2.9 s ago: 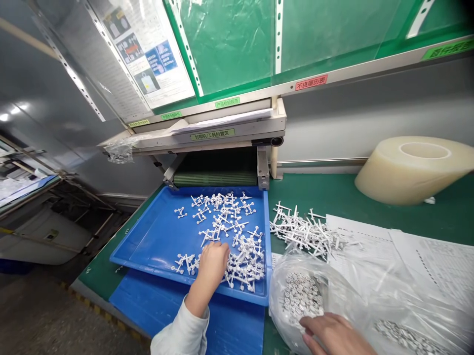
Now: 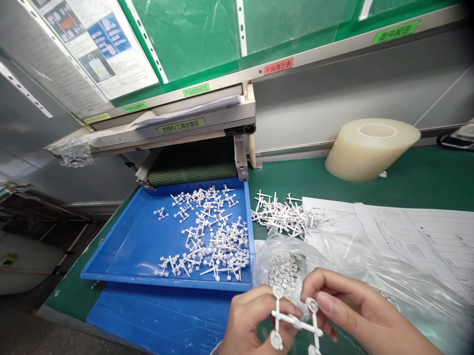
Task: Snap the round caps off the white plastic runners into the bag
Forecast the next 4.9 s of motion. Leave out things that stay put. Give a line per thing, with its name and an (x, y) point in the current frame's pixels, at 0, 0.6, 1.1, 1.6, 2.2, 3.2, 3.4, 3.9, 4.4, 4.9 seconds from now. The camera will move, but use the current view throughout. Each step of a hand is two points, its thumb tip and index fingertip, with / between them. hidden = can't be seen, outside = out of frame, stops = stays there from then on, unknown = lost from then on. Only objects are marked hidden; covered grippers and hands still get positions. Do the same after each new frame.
white plastic runner with round caps: (296, 322) (287, 314) (282, 292) (287, 301) (279, 293) (305, 319) (300, 310) (294, 301) (296, 298) (275, 223)
small white round cap: hidden hidden hidden hidden hidden hidden hidden hidden (309, 307) (323, 303)
left hand: (302, 328)/(308, 329) (297, 317)/(303, 324) (283, 293)/(292, 299) (277, 293)/(293, 285) (271, 286)/(281, 288) (306, 312)/(319, 320) (304, 310)/(311, 318) (292, 301)/(302, 307) (288, 296)/(302, 296) (270, 225)/(279, 226)
right hand: (311, 295)/(304, 313) (298, 302)/(304, 314) (293, 311)/(293, 332) (292, 303)/(294, 330) (330, 302)/(334, 331) (319, 307)/(323, 323) (311, 305)/(312, 315) (317, 312)/(304, 318) (307, 306)/(305, 329) (321, 300)/(309, 312)

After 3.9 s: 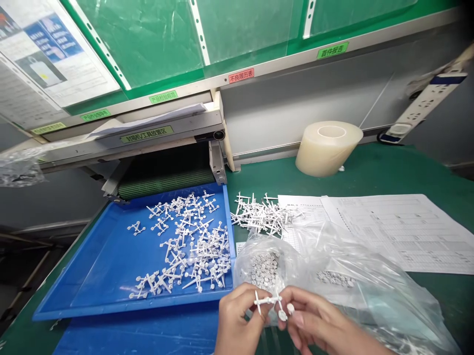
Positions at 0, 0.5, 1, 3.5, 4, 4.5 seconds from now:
white plastic runner with round caps: (269, 301) (271, 297) (251, 225) hidden hidden hidden
white plastic runner with round caps: hidden hidden hidden hidden (188, 257) (191, 267)
small white round cap: hidden (282, 304) (295, 297) hidden hidden hidden
left hand: (267, 301)/(277, 305) (264, 296)/(276, 294) (246, 228)/(255, 228) (198, 252)/(203, 245) (189, 255)/(188, 250) (191, 264)/(189, 264)
right hand: (287, 308)/(278, 315) (279, 304)/(281, 326) (291, 295)/(285, 308) unknown

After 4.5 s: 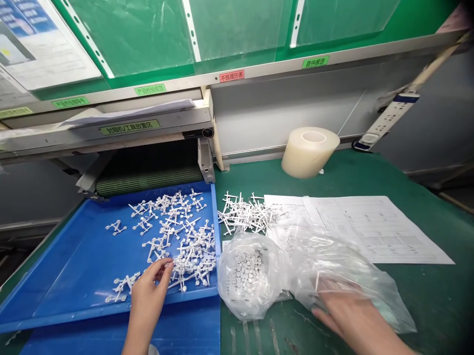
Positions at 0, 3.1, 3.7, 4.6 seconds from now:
white plastic runner with round caps: (176, 266) (231, 295) (238, 300) (241, 297)
large clear plastic bag of caps: (341, 276) (319, 259) stops
left hand: (175, 263)/(174, 264) (232, 297)/(240, 291) (242, 303)/(249, 298) (244, 300)/(252, 300)

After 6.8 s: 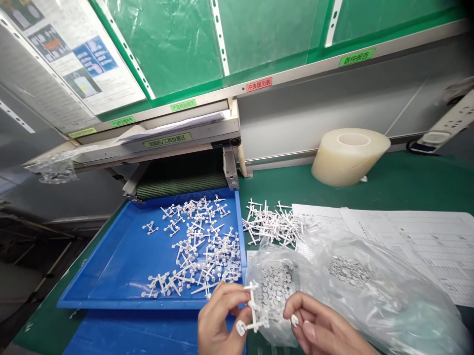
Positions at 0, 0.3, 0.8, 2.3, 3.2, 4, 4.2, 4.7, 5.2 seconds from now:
white plastic runner with round caps: (253, 308) (254, 301) (270, 315) (269, 296) (271, 222) hidden hidden hidden hidden
white plastic runner with round caps: hidden hidden hidden hidden hidden hidden (215, 258) (208, 259) (204, 257)
small white round cap: hidden hidden (272, 338) (280, 313) (328, 294) hidden hidden hidden hidden
left hand: (250, 303)/(254, 302) (256, 299)/(252, 299) (263, 311)/(271, 309) (266, 310)/(276, 307) (267, 231)/(275, 225) (213, 255)/(215, 254) (215, 255)/(214, 259) (203, 260)/(198, 261) (211, 258)/(199, 255)
right hand: (296, 308)/(291, 326) (280, 285)/(278, 296) (278, 298)/(281, 314) (272, 304)/(278, 324) (327, 286)/(315, 296) unknown

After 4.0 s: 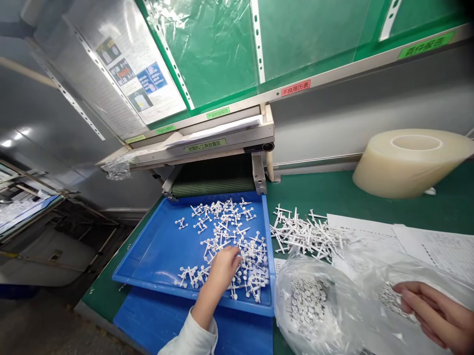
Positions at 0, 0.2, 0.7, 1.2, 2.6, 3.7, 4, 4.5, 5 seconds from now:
white plastic runner with round caps: hidden (242, 260) (238, 259) (234, 256) (303, 303) (331, 339) (341, 348) (340, 342) (326, 317)
left hand: (241, 256)/(242, 256) (242, 256)/(241, 261) (235, 259)/(229, 259) (241, 259)/(229, 254) (313, 308)/(319, 310) (345, 343)/(360, 349) (353, 352)/outside (343, 339)/(356, 353) (324, 315)/(340, 335)

